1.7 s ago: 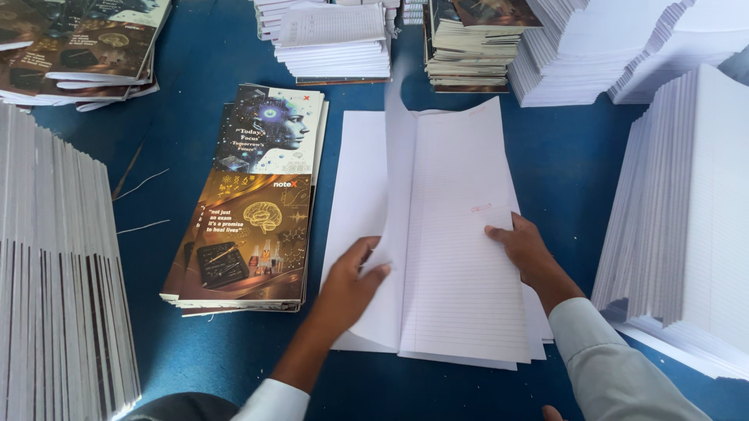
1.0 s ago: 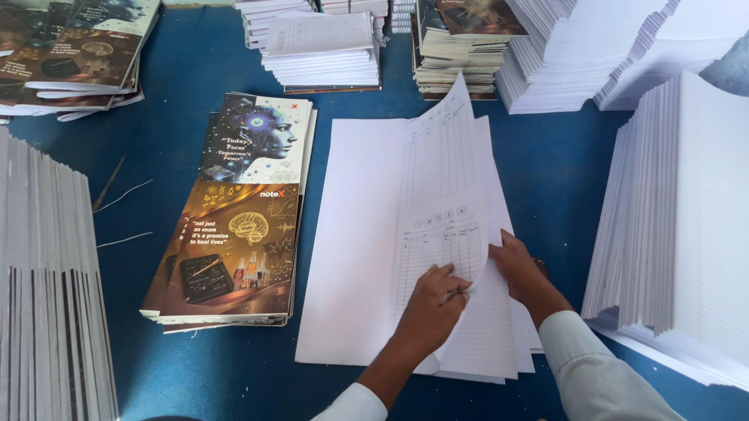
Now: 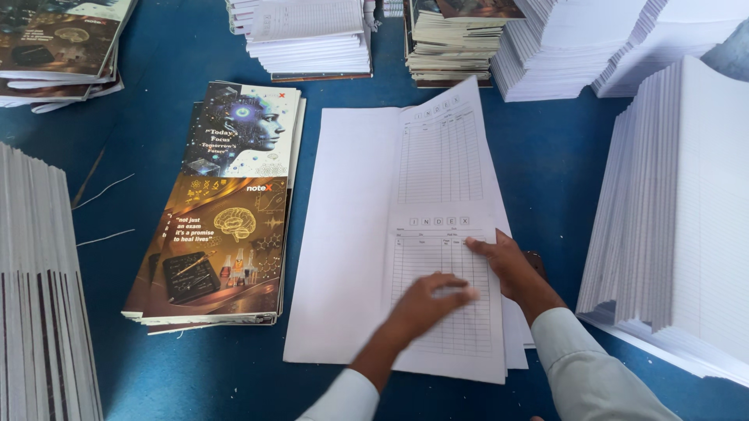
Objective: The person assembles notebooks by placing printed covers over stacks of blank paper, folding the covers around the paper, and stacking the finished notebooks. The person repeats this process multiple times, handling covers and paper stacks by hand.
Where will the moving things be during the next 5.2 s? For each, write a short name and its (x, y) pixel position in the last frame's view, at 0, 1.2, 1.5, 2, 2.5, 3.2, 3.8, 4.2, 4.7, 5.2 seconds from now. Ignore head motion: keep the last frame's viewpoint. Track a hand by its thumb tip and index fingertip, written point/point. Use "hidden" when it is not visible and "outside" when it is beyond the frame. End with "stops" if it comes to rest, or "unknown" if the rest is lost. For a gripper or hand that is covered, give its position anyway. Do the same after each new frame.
bundle of ruled paper with index page: (446, 234) (444, 239) (438, 240) (442, 238) (442, 239) (442, 244) (427, 244) (418, 241) (423, 250) (423, 244)
left hand: (471, 289)/(461, 286) (404, 269)/(404, 267) (401, 273)/(398, 271) (404, 269)/(405, 258) (403, 267)/(405, 257) (402, 277)/(404, 270) (364, 203)/(375, 209) (324, 116)/(316, 108) (297, 73)/(296, 73) (290, 156)/(286, 162)
right hand: (468, 241)/(473, 237) (466, 245)/(469, 246) (460, 248)/(470, 252) (469, 236)/(475, 247) (507, 211)/(467, 223) (466, 248)/(469, 250) (461, 246)/(457, 243) (466, 255)/(454, 252) (475, 257)/(461, 259) (474, 253)/(463, 253)

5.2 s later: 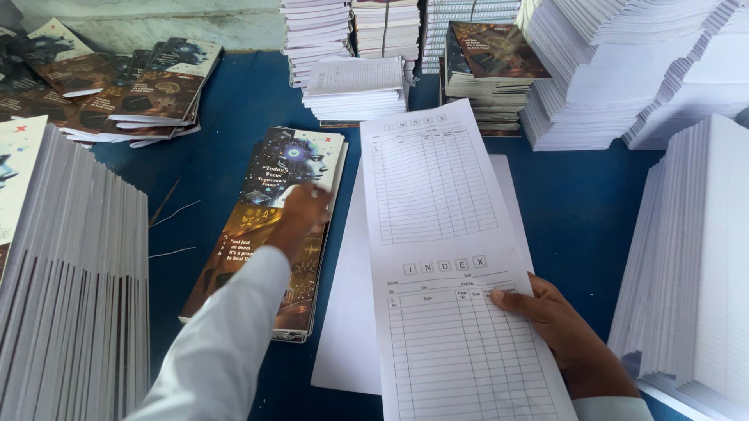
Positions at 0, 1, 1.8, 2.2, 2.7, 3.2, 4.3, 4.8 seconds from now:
bundle of ruled paper with index page: (447, 278) (452, 278) (449, 282) (446, 285) (481, 289) (470, 286) hidden hidden
printed noteX notebook cover: (270, 221) (278, 224) (343, 224) (380, 234) (404, 266) (396, 268) (414, 270) (415, 271)
left hand: (333, 192)/(328, 196) (318, 268)/(311, 266) (368, 257)/(365, 258) (401, 275)/(397, 281) (455, 338)/(436, 341) (382, 277)/(351, 262) (386, 281)/(372, 253) (389, 285)/(375, 254)
right hand: (494, 290)/(485, 290) (489, 292)/(488, 289) (480, 293)/(481, 290) (475, 294)/(477, 290) (471, 299)/(469, 293) (467, 301)/(463, 296) (469, 305)/(460, 293) (467, 309)/(458, 293)

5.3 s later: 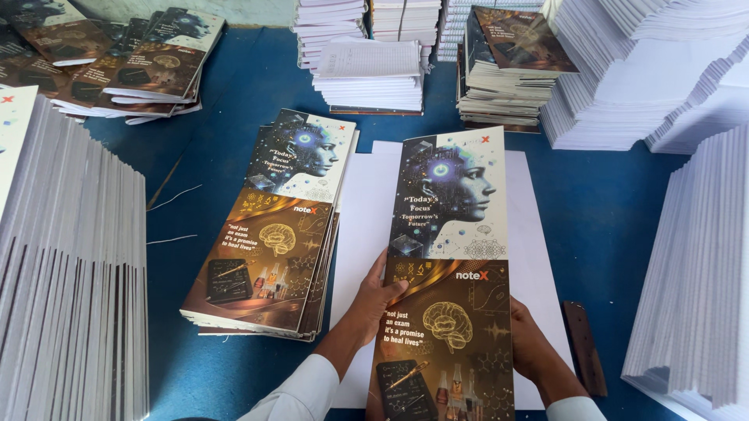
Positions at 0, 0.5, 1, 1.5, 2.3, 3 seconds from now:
printed noteX notebook cover: (448, 272) (444, 275) (443, 281) (440, 284) (446, 282) (337, 217)
left hand: (408, 283)/(392, 248) (406, 286)/(404, 267) (405, 286)/(403, 276) (403, 283)/(403, 278) (416, 295)/(410, 268) (306, 228)/(298, 205)
right hand: (481, 313)/(473, 301) (475, 313)/(469, 299) (499, 280)/(480, 291) (481, 297)/(493, 286) (483, 294)/(477, 290) (493, 283)/(479, 296)

